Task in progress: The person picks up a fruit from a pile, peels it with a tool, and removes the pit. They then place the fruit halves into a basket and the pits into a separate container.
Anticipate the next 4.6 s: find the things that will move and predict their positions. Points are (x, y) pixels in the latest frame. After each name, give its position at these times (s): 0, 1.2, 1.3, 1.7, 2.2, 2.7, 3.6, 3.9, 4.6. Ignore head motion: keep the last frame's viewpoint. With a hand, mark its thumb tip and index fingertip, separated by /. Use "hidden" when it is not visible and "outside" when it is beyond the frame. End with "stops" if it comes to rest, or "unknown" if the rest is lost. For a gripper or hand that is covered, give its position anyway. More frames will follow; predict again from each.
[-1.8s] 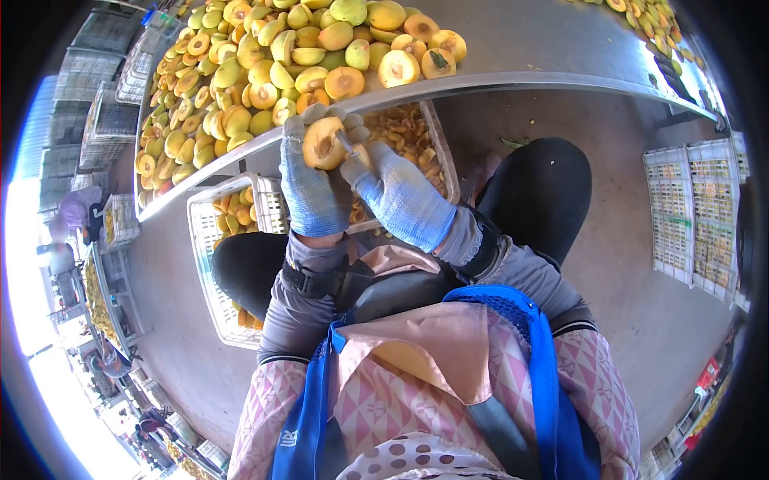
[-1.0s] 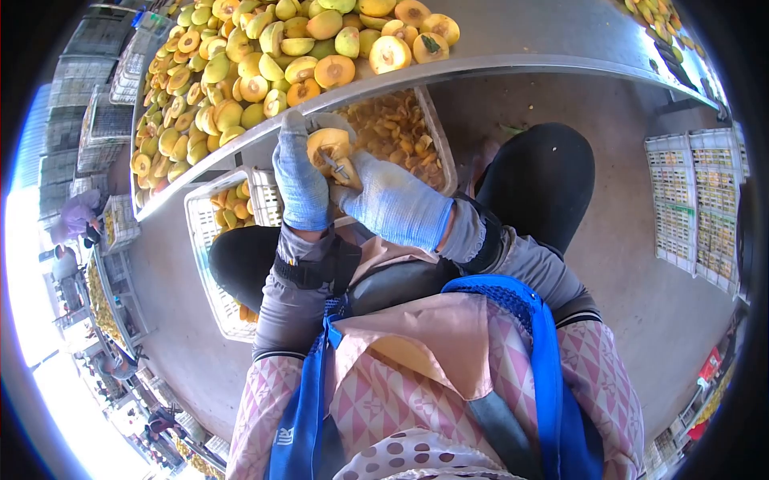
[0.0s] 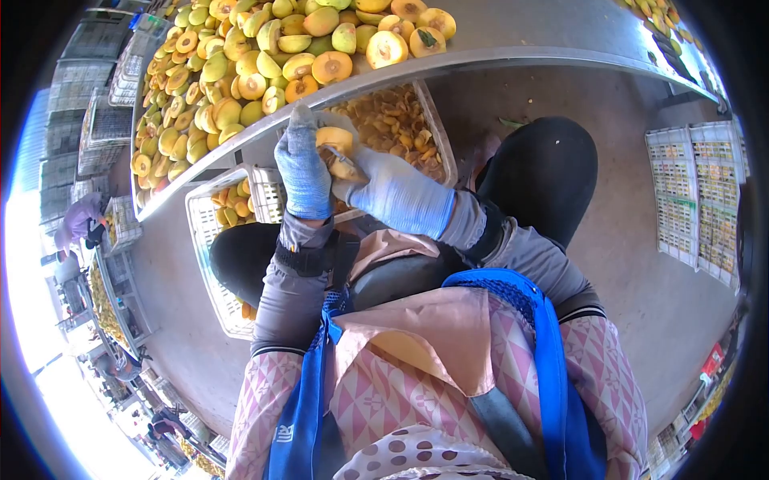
small pitting knife: (344, 164) (351, 159) (351, 163) (364, 163) (375, 152) (383, 102) (352, 141) (361, 135) (365, 136)
orange-yellow peach half: (332, 67) (332, 67) (332, 67) (332, 67) (336, 64) (333, 77) (332, 126) (336, 123) (344, 130)
left hand: (299, 113)/(333, 124) (199, 193)/(197, 185) (253, 163)/(251, 153) (331, 127)/(333, 125) (331, 64)/(317, 45) (326, 67)/(323, 53) (329, 108)/(326, 95) (322, 100)/(334, 91) (315, 110)/(347, 101)
right hand: (334, 188)/(335, 160) (355, 180)/(370, 156) (353, 179)/(369, 162) (381, 169)/(381, 158) (384, 168)/(393, 151) (373, 125)/(385, 108) (345, 167)/(366, 154) (339, 158)/(353, 151) (347, 162)/(355, 165)

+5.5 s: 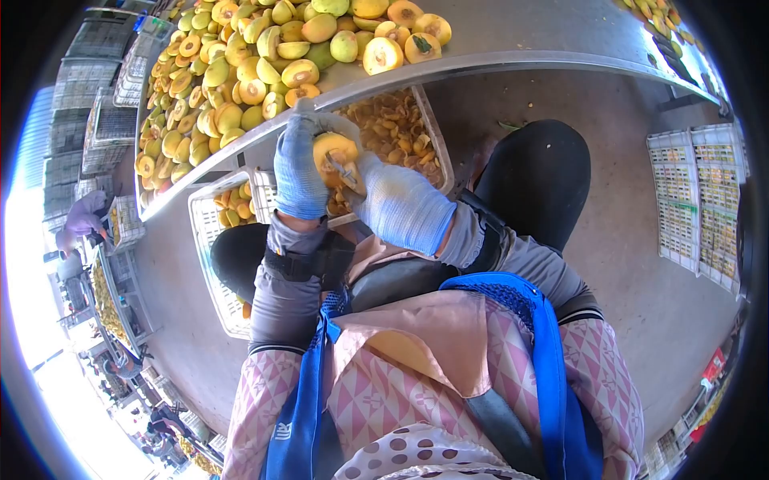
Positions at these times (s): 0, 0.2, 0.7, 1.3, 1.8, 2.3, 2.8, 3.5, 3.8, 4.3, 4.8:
small pitting knife: (347, 175) (348, 174) (348, 170) (351, 160) (346, 169) (350, 175) (352, 180) (340, 183) (344, 167) (338, 121) (337, 152)
pale yellow-green peach half: (274, 106) (274, 106) (274, 106) (274, 106) (274, 106) (274, 106) (274, 106) (274, 106) (275, 101) (305, 119) (309, 147)
left hand: (307, 113)/(345, 124) (299, 110)/(346, 128) (299, 109)/(346, 124) (297, 108)/(351, 122) (315, 112)/(338, 124) (319, 112)/(352, 133) (292, 114)/(337, 122) (202, 187)/(198, 185) (272, 109)/(268, 95) (301, 108)/(308, 97) (276, 125)/(314, 112)
right hand: (352, 199)/(358, 170) (351, 198)/(353, 168) (342, 203)/(337, 179) (343, 199)/(336, 176) (361, 195)/(360, 164) (345, 201)/(337, 181) (352, 177)/(351, 209) (343, 201)/(361, 187) (344, 186)/(364, 174) (338, 147)/(347, 128) (332, 171)/(351, 156)

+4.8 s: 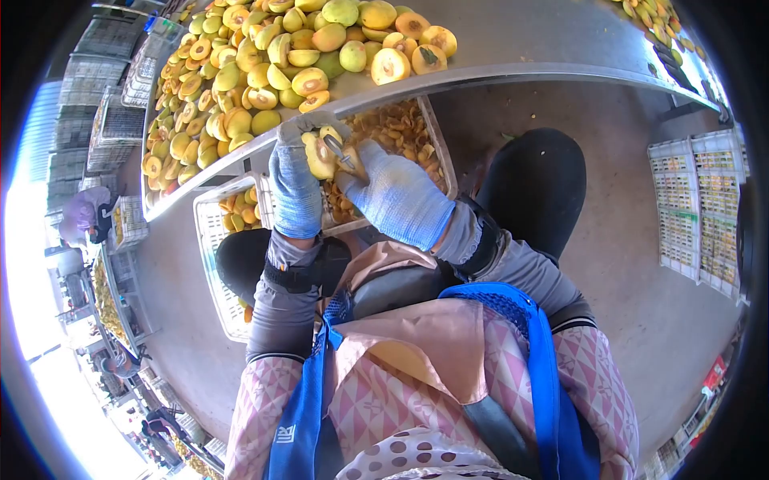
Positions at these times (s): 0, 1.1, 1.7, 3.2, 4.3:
small pitting knife: (346, 158) (366, 136) (347, 159) (348, 193) (351, 180)
pale yellow-green peach half: (321, 152) (342, 129) (316, 147) (335, 171) (346, 160)
left hand: (289, 130)/(325, 120) (319, 136)/(334, 108) (325, 143)/(313, 118) (306, 132)/(342, 148) (309, 131)/(350, 135)
right hand: (341, 177)/(359, 163) (350, 163)/(362, 146) (345, 185)/(359, 169) (348, 215)/(357, 197) (340, 211)/(345, 221)

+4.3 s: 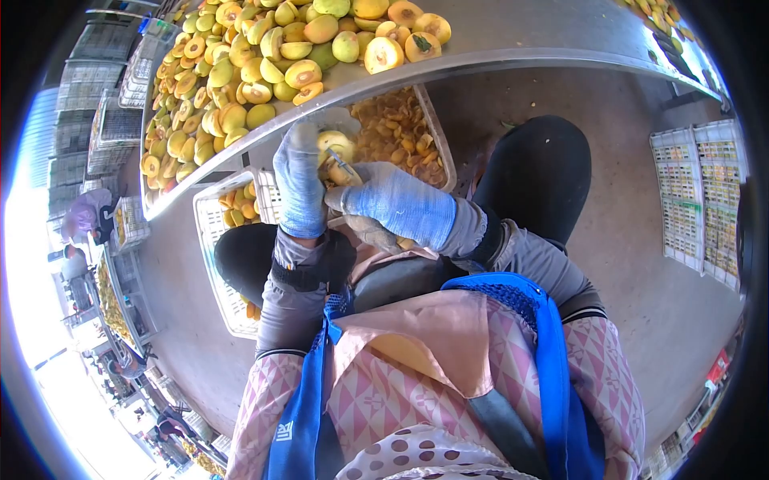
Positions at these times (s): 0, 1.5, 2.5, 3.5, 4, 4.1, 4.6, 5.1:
small pitting knife: (342, 169) (334, 168) (348, 160) (350, 108) (331, 151) (335, 147) (339, 157) (336, 170)
pale yellow-green peach half: (334, 148) (271, 159) hidden hidden hidden hidden hidden hidden
small orange peach half: (309, 94) (309, 94) (309, 94) (328, 131) (297, 141) (303, 141) (319, 142) (320, 153)
left hand: (297, 121)/(341, 124) (227, 138)/(263, 131) (302, 116)/(300, 113) (323, 125)/(327, 109) (269, 127)/(299, 113) (274, 126)/(305, 109) (298, 130)/(319, 119) (288, 121)/(326, 126)
right hand: (332, 201)/(338, 212) (332, 188)/(337, 177) (369, 174)/(372, 163) (338, 132)/(342, 97) (330, 179)/(343, 155) (334, 173)/(351, 151) (334, 180)/(353, 166) (334, 189)/(351, 168)

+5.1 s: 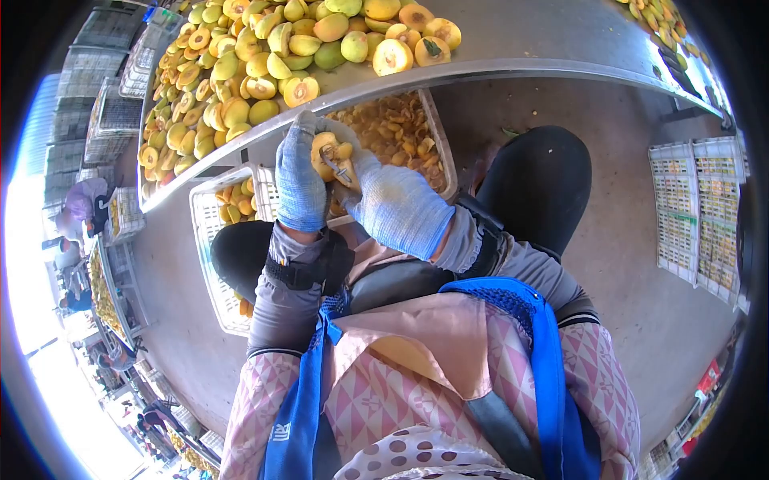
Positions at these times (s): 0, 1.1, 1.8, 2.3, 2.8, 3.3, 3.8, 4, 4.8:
small pitting knife: (342, 172) (346, 162) (360, 169) (359, 165) (357, 138) (358, 112) (356, 128) (357, 140) (361, 127)
small orange peach half: (328, 154) (335, 142) (308, 154) hidden hidden hidden hidden hidden hidden
yellow peach half with reddish center: (300, 91) (300, 91) (300, 91) (300, 91) (314, 84) (328, 103) (347, 110) (350, 119) (343, 111)
left hand: (297, 120)/(335, 126) (309, 120)/(333, 123) (284, 131)/(297, 127) (206, 188)/(200, 189) (317, 88)/(298, 78) (315, 91)/(325, 74) (331, 115)/(335, 89) (328, 116)/(341, 96) (324, 107)/(329, 79)
right hand: (341, 190)/(357, 170) (346, 183)/(352, 181) (356, 171)/(360, 184) (361, 184)/(372, 173) (356, 158)/(369, 145) (351, 136)/(370, 122) (345, 151)/(361, 142) (356, 164)/(374, 150) (354, 151)/(373, 134)

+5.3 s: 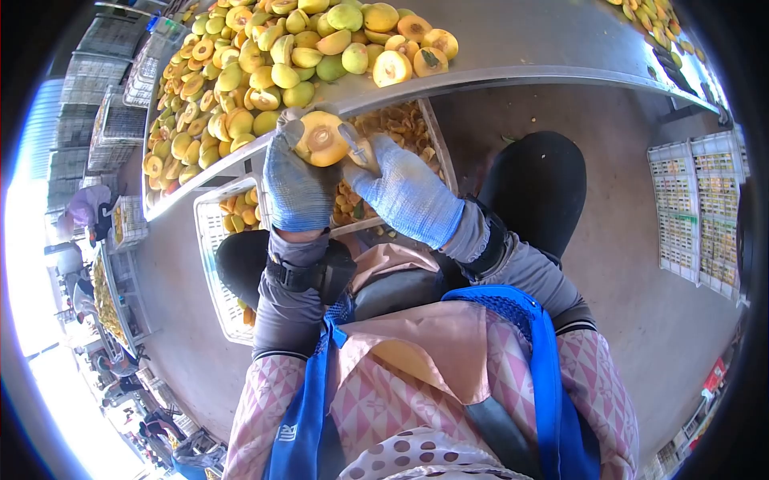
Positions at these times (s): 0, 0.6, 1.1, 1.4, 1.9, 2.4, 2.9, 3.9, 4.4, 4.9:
small pitting knife: (356, 148) (352, 158) (350, 171) (349, 173) (353, 174) (353, 174) (353, 177) (352, 177) (354, 185) (354, 183)
yellow peach half with reddish center: (322, 138) (339, 138) (333, 149) (333, 152) (337, 152) (339, 152) (343, 155) (341, 156) (344, 163) (344, 167)
left hand: (309, 128)/(315, 110) (313, 135)/(325, 118) (303, 122)/(342, 120) (304, 127)/(332, 122) (304, 128)/(337, 126) (308, 127)/(348, 136) (307, 128)/(348, 133) (307, 123)/(341, 126) (313, 124)/(346, 141) (332, 137)/(356, 141)
right hand: (347, 179)/(362, 162) (344, 183)/(356, 168) (351, 195)/(368, 172) (353, 199)/(368, 172) (350, 192)/(356, 168) (363, 200)/(369, 175) (358, 200)/(365, 178) (366, 199)/(369, 180) (354, 212)/(354, 190) (354, 219)/(351, 206)

